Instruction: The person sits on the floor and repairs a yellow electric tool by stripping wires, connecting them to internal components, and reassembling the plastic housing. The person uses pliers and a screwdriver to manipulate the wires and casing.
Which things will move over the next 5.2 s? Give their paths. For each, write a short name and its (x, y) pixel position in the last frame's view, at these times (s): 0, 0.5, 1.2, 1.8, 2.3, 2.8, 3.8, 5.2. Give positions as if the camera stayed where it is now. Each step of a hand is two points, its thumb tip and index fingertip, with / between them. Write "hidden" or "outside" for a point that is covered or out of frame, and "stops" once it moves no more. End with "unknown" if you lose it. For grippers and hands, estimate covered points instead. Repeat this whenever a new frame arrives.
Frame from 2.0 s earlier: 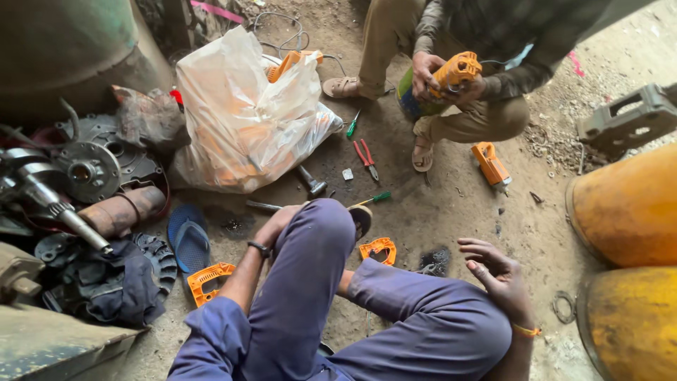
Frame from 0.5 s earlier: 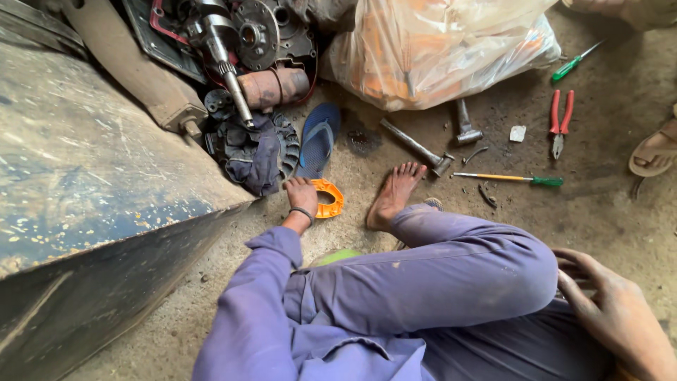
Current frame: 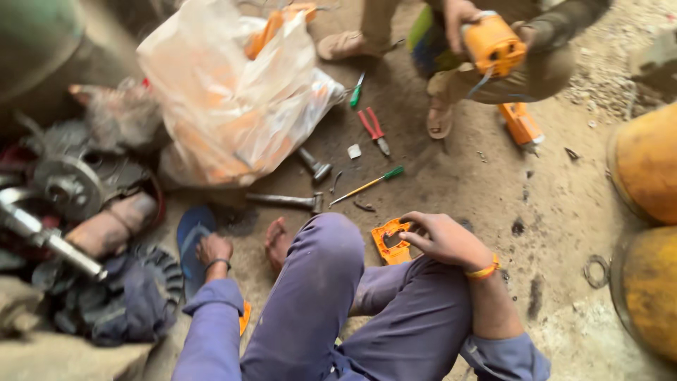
orange electric tool with open handle: (394, 243) (394, 243) (395, 250) (395, 254) (406, 257) (404, 252) (388, 258) (399, 253)
left hand: (230, 233)/(223, 231) (234, 217)/(239, 227) (233, 183)/(242, 169) (342, 253)/(335, 228) (352, 249)/(347, 221) (358, 293)/(359, 255) (292, 234)/(283, 200) unknown
right hand: (403, 237)/(403, 221) (406, 242)/(404, 226) (359, 230)/(360, 211) (415, 254)/(411, 256) (391, 238)/(387, 236) (401, 255)/(396, 254) (374, 280)/(403, 257) (388, 260)/(399, 243)

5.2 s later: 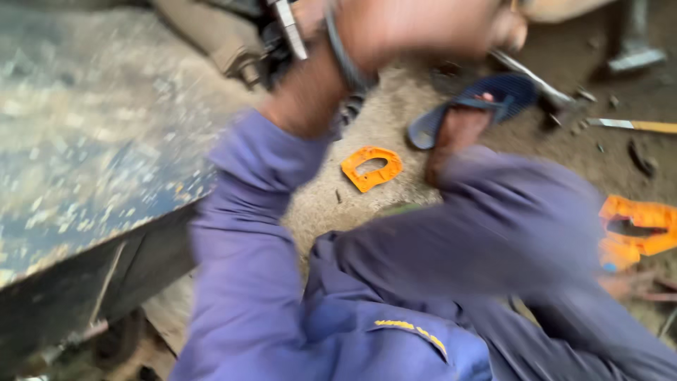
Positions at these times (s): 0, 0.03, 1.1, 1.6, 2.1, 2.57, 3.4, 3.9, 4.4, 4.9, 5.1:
orange plastic handle cover: (372, 168) (372, 168) hidden hidden outside (622, 137) (651, 148) stops
orange electric tool with open handle: (633, 235) (633, 235) (633, 235) (633, 235) (633, 235) (633, 235) (633, 235) (633, 235) (633, 235) (620, 253) (620, 254)
dark power cable: hidden hidden outside outside outside outside (581, 322) (521, 319) (554, 342) (601, 358) (601, 358)
right hand: (595, 239)/(637, 231) (595, 233)/(636, 226) (615, 376)/(616, 371) outside unknown

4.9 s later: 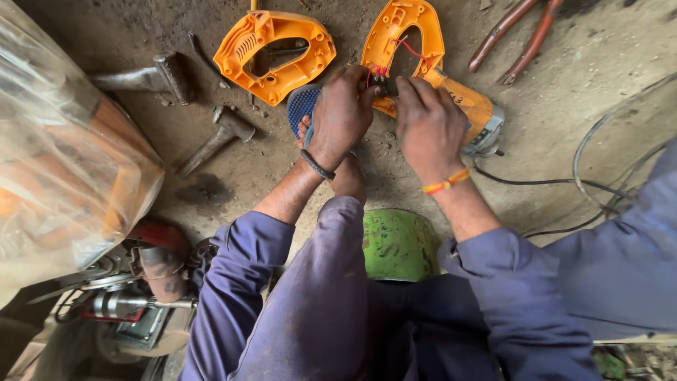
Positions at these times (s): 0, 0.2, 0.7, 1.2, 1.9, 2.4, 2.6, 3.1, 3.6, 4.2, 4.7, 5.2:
left hand: (374, 91)/(365, 77) (366, 89)/(360, 72) (367, 83)/(362, 70) (374, 77)/(364, 68) (366, 71)/(362, 64) (375, 88)/(361, 80) (373, 86)/(363, 75) (365, 86)/(362, 75) (364, 86)/(362, 73) (376, 82)/(366, 78) (370, 85)/(366, 73) (368, 85)/(366, 73)
right hand: (400, 102)/(402, 81) (392, 97)/(393, 77) (386, 96)/(391, 77) (391, 102)/(385, 78) (388, 115)/(391, 75) (392, 115)/(386, 97) (391, 115)/(385, 99) (390, 111)/(384, 98) (393, 89)/(394, 79) (381, 105)/(378, 94) (391, 94)/(394, 78) (412, 117)/(452, 81)

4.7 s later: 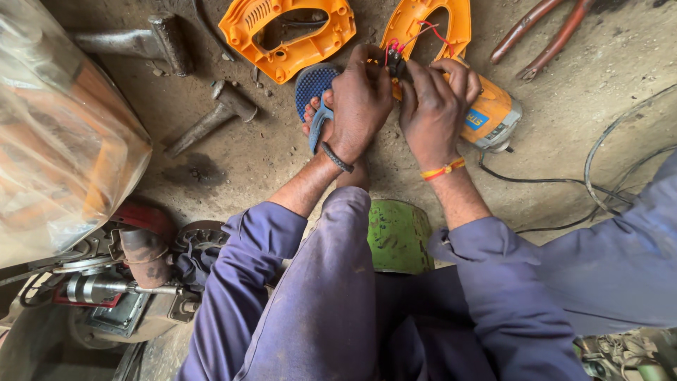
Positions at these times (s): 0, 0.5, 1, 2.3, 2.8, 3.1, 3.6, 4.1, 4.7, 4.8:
orange electric tool with open handle: (451, 64) (443, 79) (447, 76) (446, 77) (450, 72) (449, 75) (451, 74) (452, 76) (455, 79) (456, 79)
left hand: (383, 70)/(379, 56) (380, 69)/(379, 56) (376, 70)/(376, 60) (391, 62)/(389, 36) (391, 82)/(389, 72) (394, 81)/(395, 64) (390, 75)/(383, 57) (387, 69)/(381, 51) (384, 63)/(375, 48) (383, 63)/(375, 48)
right hand: (405, 81)/(410, 64) (424, 107)/(470, 71) (397, 92)/(405, 81) (421, 61)/(428, 64) (414, 99)/(412, 75) (414, 78)/(416, 62) (397, 66)/(405, 59) (408, 85)/(410, 61) (409, 77)/(401, 69) (410, 81)/(399, 68)

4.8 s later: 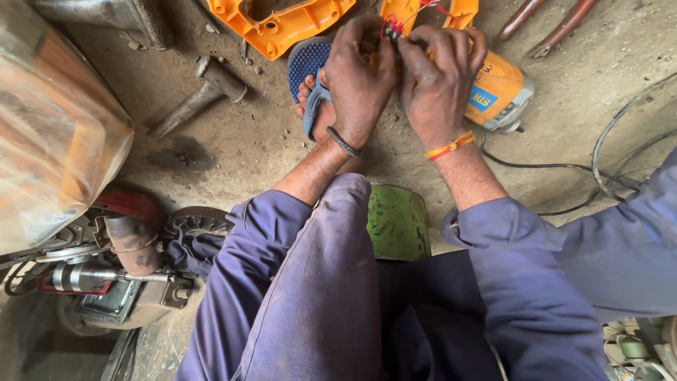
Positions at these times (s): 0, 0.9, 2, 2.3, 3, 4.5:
left hand: (385, 37)/(376, 21) (380, 36)/(377, 27) (392, 50)/(389, 30) (383, 50)/(386, 34) (381, 53)/(382, 39) (381, 35)/(380, 24)
right hand: (413, 58)/(402, 44) (411, 88)/(410, 43) (400, 91)/(413, 56) (404, 61)/(420, 19) (394, 71)/(415, 44) (398, 59)/(404, 32)

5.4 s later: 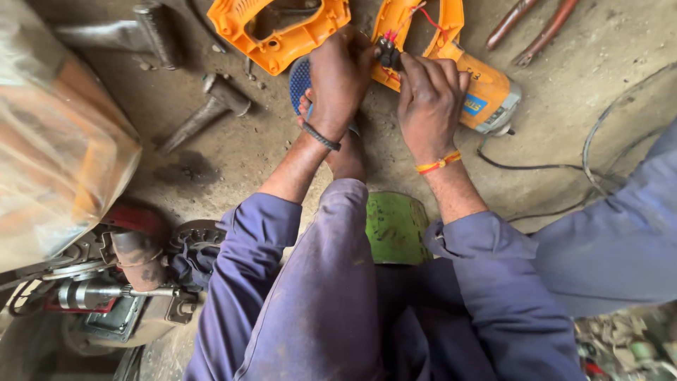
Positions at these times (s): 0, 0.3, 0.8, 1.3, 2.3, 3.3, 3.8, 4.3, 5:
orange plastic handle cover: (277, 24) (277, 24) (277, 24) (277, 24) (336, 98) (403, 161) (449, 158) (484, 158) (465, 136)
orange electric tool with open handle: (446, 61) (439, 62) (439, 62) (439, 62) (439, 62) (439, 62) (439, 62) (431, 50) (432, 60)
left hand: (375, 48)/(363, 46) (367, 54)/(362, 47) (281, 76)/(284, 68) (273, 79)/(271, 70) (310, 93)/(295, 66) (377, 176)/(376, 119) (407, 108)/(402, 100) (394, 29)/(390, 22) (432, 11)/outside
right hand: (403, 76)/(404, 53) (437, 70)/(445, 55) (498, 101)/(538, 57) (541, 68)/(552, 52) (359, 140)/(352, 100) (394, 161)/(394, 126) (473, 113)/(463, 115) (444, 91)/(433, 36) (450, 73)/(444, 8)

